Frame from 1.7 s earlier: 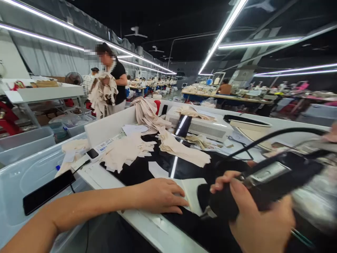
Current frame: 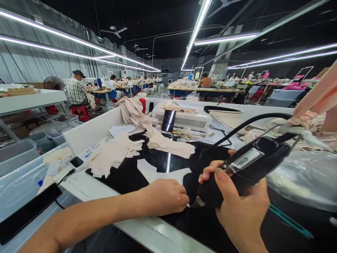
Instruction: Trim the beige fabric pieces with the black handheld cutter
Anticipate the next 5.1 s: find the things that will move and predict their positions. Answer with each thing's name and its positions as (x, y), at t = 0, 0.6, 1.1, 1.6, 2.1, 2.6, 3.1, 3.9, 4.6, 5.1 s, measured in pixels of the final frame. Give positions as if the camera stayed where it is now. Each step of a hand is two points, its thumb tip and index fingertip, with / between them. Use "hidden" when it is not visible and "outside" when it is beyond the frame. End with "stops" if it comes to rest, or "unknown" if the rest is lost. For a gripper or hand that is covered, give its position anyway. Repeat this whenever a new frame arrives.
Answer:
black handheld cutter: (245, 169) (245, 169) (241, 169) (242, 170) (242, 168) (241, 169) (243, 167) (242, 166) (244, 175) (264, 163)
off-white curved fabric piece: (166, 178) (164, 178) (163, 179) (163, 178) (163, 178) (163, 178) (163, 178) (163, 178) (166, 183) (161, 203)
left hand: (185, 205)/(178, 203) (179, 200)/(183, 206) (179, 202)/(182, 208) (179, 198)/(182, 199) (179, 198)/(185, 206) (175, 198)/(185, 209) (174, 198)/(184, 210) (176, 199)/(186, 211) (175, 204)/(186, 216) (174, 208)/(186, 217)
right hand: (213, 165)/(226, 156) (212, 163)/(229, 165) (206, 165)/(223, 167) (206, 166)/(225, 166) (207, 165)/(225, 165) (207, 165)/(224, 164) (210, 163)/(226, 165) (209, 163)/(225, 164) (206, 172)/(223, 172) (230, 156)/(246, 159)

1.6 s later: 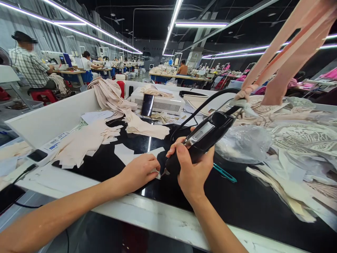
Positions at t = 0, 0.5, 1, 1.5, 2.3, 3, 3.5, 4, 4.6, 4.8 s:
black handheld cutter: (201, 141) (201, 140) (201, 140) (202, 138) (201, 138) (202, 144) (217, 133) (205, 130) stops
off-white curved fabric piece: (141, 158) (141, 158) (141, 158) (141, 158) (141, 158) (143, 162) (138, 179) stops
left hand: (155, 172)/(157, 173) (154, 172)/(159, 178) (151, 172)/(158, 180) (150, 173)/(158, 180) (152, 174)/(159, 181) (150, 177)/(159, 185) (149, 181)/(158, 186) (160, 174)/(164, 171) (159, 174)/(161, 169) (158, 175)/(161, 169)
right hand: (175, 141)/(189, 140) (176, 140)/(189, 139) (176, 140)/(189, 138) (178, 138)/(191, 139) (177, 138)/(190, 138) (174, 147)/(187, 145) (194, 130)/(205, 132) (182, 130)/(193, 133) stops

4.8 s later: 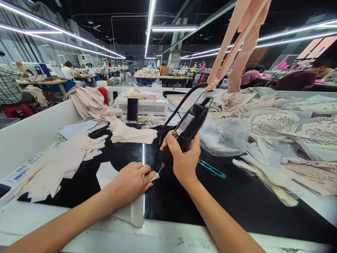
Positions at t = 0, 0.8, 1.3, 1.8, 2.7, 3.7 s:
black handheld cutter: (186, 130) (187, 131) (190, 136) (190, 137) (194, 140) (188, 136)
left hand: (150, 183)/(152, 176) (150, 183)/(152, 176) (150, 182)/(152, 175) (146, 180)/(151, 176) (141, 188)/(150, 188) (144, 189)/(150, 189)
right hand: (166, 134)/(177, 134) (166, 134)/(177, 135) (170, 137)/(179, 136) (167, 140)/(178, 139) (170, 141)/(181, 141) (168, 138)/(178, 136)

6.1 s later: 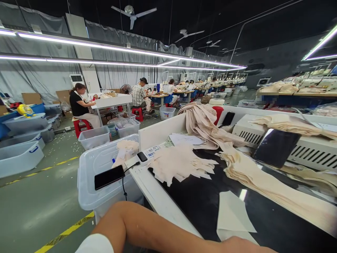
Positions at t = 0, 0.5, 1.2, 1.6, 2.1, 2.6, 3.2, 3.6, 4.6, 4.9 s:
off-white curved fabric piece: hidden (241, 250) (234, 247) (233, 245) (235, 246) (238, 249) outside outside stops

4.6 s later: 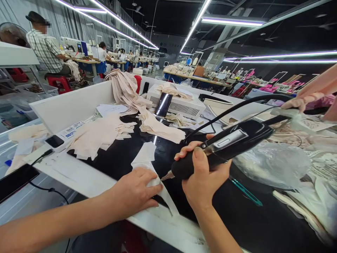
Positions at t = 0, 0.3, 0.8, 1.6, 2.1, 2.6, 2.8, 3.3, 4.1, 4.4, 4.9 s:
black handheld cutter: (222, 148) (220, 145) (270, 163) (260, 171) (262, 171) (265, 173) (265, 172) (267, 171) (252, 157) (248, 155) (234, 150)
off-white curved fabric piece: (149, 174) (149, 174) (152, 172) (146, 179) (143, 177) stops
left hand: (157, 205)/(159, 188) (150, 184)/(159, 182) (149, 178)/(148, 179) (147, 179)/(144, 188) (166, 201)/(165, 205) (167, 201)/(165, 196) (166, 200)/(165, 196) (164, 201)/(167, 194) (161, 200)/(166, 194) (161, 200)/(167, 193) (163, 207)/(168, 195)
right hand: (193, 144)/(210, 137) (192, 140)/(206, 139) (226, 155)/(239, 148) (219, 166)/(233, 154) (218, 166)/(232, 155) (217, 166)/(233, 155) (217, 166)/(232, 154) (218, 166)/(232, 155) (210, 154)/(226, 147) (209, 150)/(222, 148) (201, 148)/(214, 143)

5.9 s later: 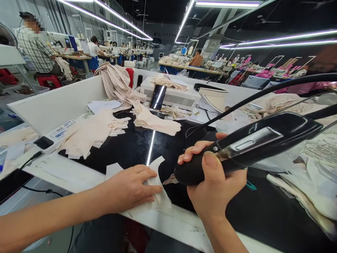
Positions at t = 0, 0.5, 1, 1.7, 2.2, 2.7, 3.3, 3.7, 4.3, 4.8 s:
black handheld cutter: (249, 147) (238, 142) (237, 145) (230, 148) (229, 148) (230, 144) (216, 135) (211, 131) (232, 130) (249, 129)
off-white curved fabric piece: (141, 183) (140, 182) (144, 196) (144, 197) (144, 197) (145, 198) (147, 200) (149, 201) (144, 192) (149, 180)
left hand: (153, 196)/(160, 190) (154, 197)/(160, 190) (162, 204)/(163, 188) (143, 167)/(156, 177) (137, 171)/(157, 182) (136, 174)/(157, 183) (139, 174)/(159, 184) (139, 175)/(160, 184) (152, 172)/(151, 174) (151, 156)/(152, 158)
right hand: (200, 146)/(218, 136) (194, 140)/(211, 132) (195, 144)/(211, 134) (195, 149)/(206, 146) (194, 148)/(206, 146) (195, 141)/(207, 142) (185, 134)/(198, 134) (181, 132)/(194, 129) (210, 138)/(235, 129) (166, 171)/(158, 164)

